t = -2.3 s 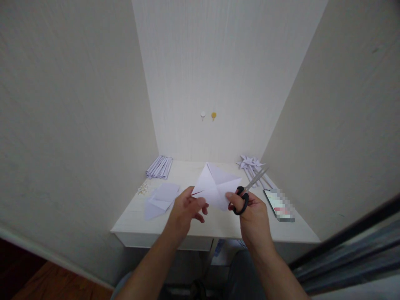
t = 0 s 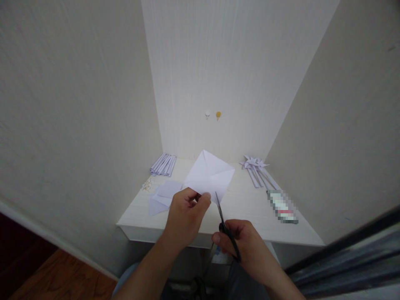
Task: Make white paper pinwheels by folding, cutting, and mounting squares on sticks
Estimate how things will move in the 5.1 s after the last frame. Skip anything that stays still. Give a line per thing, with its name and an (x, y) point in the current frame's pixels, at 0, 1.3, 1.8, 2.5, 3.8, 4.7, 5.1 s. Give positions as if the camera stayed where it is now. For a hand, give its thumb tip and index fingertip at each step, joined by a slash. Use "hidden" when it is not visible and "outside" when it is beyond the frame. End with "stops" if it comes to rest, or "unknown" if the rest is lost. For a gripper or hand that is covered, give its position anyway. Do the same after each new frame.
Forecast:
creased white paper square: (209, 176) (214, 180) (214, 181) (207, 178) (220, 189) (204, 175) (204, 175)
black-handled scissors: (224, 227) (223, 222) (223, 221) (228, 239) (250, 195) (217, 230) (217, 229)
left hand: (210, 193)/(208, 206) (211, 197)/(209, 211) (211, 198)/(211, 211) (204, 194)/(201, 207) (221, 206)/(221, 217) (202, 191)/(199, 209) (202, 193)/(199, 211)
right hand: (208, 235)/(224, 247) (210, 230)/(224, 241) (208, 227)/(223, 239) (221, 247)/(229, 250) (229, 197)/(228, 202) (202, 243)/(216, 250) (203, 243)/(221, 250)

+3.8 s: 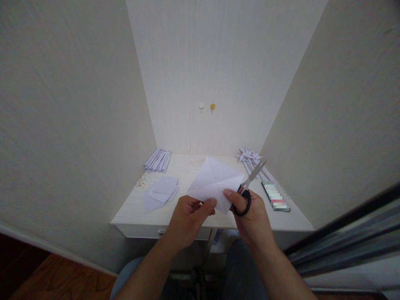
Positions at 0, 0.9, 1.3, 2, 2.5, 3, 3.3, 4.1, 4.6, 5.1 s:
creased white paper square: (214, 182) (197, 169) (197, 169) (196, 171) (204, 177) (203, 176) (204, 178) stops
black-handled scissors: (245, 187) (212, 224) (213, 223) (214, 222) (215, 220) stops
left hand: (215, 200)/(216, 211) (195, 186)/(193, 204) (195, 187)/(193, 206) (197, 187)/(194, 206) (202, 194)/(200, 212) (202, 194)/(200, 213) (202, 196)/(200, 214) stops
right hand: (224, 190)/(223, 195) (197, 237)/(211, 243) (198, 237)/(217, 244) (200, 235)/(216, 244) (201, 235)/(219, 242) (200, 231)/(218, 242) stops

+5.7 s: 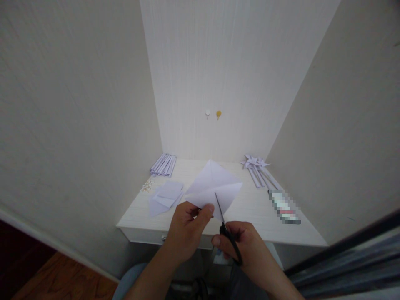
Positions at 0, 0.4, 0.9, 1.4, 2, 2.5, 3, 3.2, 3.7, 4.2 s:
creased white paper square: (213, 187) (214, 188) (213, 186) (197, 194) (212, 200) (210, 213) outside outside outside (204, 270)
black-handled scissors: (224, 226) (224, 225) (225, 227) (262, 200) (236, 202) (233, 215) outside outside (231, 276) (216, 231)
left hand: (212, 204)/(209, 224) (212, 206)/(208, 224) (213, 204)/(209, 223) (196, 206)/(194, 215) (205, 200)/(204, 205) (208, 218)/(208, 211) outside/(215, 285) outside outside (201, 259)/(205, 262)
right hand: (208, 238)/(225, 252) (207, 238)/(224, 252) (209, 238)/(226, 250) (236, 211)/(237, 210) (219, 208)/(220, 211) (216, 225)/(219, 229) outside outside outside (211, 243)/(216, 249)

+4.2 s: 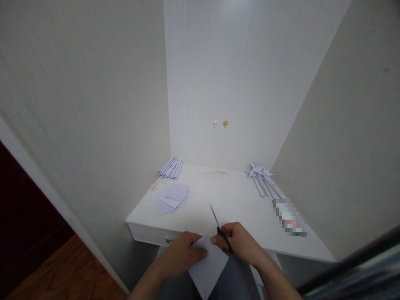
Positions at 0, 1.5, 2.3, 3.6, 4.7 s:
creased white paper square: (208, 263) (226, 148) (224, 143) stops
black-handled scissors: (220, 230) (212, 203) (212, 203) (221, 172) (221, 172)
left hand: (205, 253)/(209, 257) (226, 147)/(223, 147) (225, 141)/(222, 139) (231, 144)/(229, 147) (230, 144)/(230, 147)
right hand: (215, 240)/(220, 246) (219, 204)/(216, 199) (216, 202)/(216, 203) (236, 151)/(235, 149) (235, 150)/(238, 150)

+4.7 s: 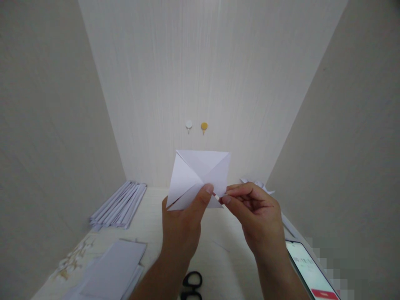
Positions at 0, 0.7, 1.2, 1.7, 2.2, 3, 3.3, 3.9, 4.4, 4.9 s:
creased white paper square: (201, 178) (201, 178) (202, 178) (202, 178) (208, 190) (200, 188) stops
right hand: (222, 197)/(228, 196) (224, 195)/(227, 194) (223, 195)/(228, 192) (224, 194)/(232, 186) (227, 197)/(236, 178) (229, 202)/(226, 190) (224, 208)/(221, 206) (224, 204)/(226, 202) (226, 200)/(229, 200) (225, 198)/(233, 198)

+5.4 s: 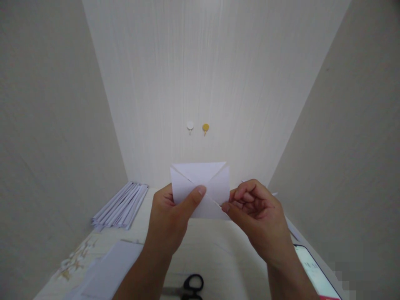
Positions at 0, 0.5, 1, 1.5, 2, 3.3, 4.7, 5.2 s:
creased white paper square: (201, 188) (210, 201) (200, 184) (201, 188) (202, 191) (205, 189) stops
left hand: (206, 186)/(202, 191) (211, 198)/(206, 193) (209, 188)/(207, 193) (206, 190)/(205, 192) (207, 193)/(206, 196) (211, 193)/(208, 196) (208, 187)/(204, 187) (206, 189)/(205, 192)
right hand: (222, 205)/(235, 201) (234, 196)/(240, 187) (225, 203)/(222, 195) (225, 208)/(219, 207) (224, 213)/(221, 212) (224, 208)/(224, 206) (225, 208)/(224, 206) (220, 209)/(226, 199)

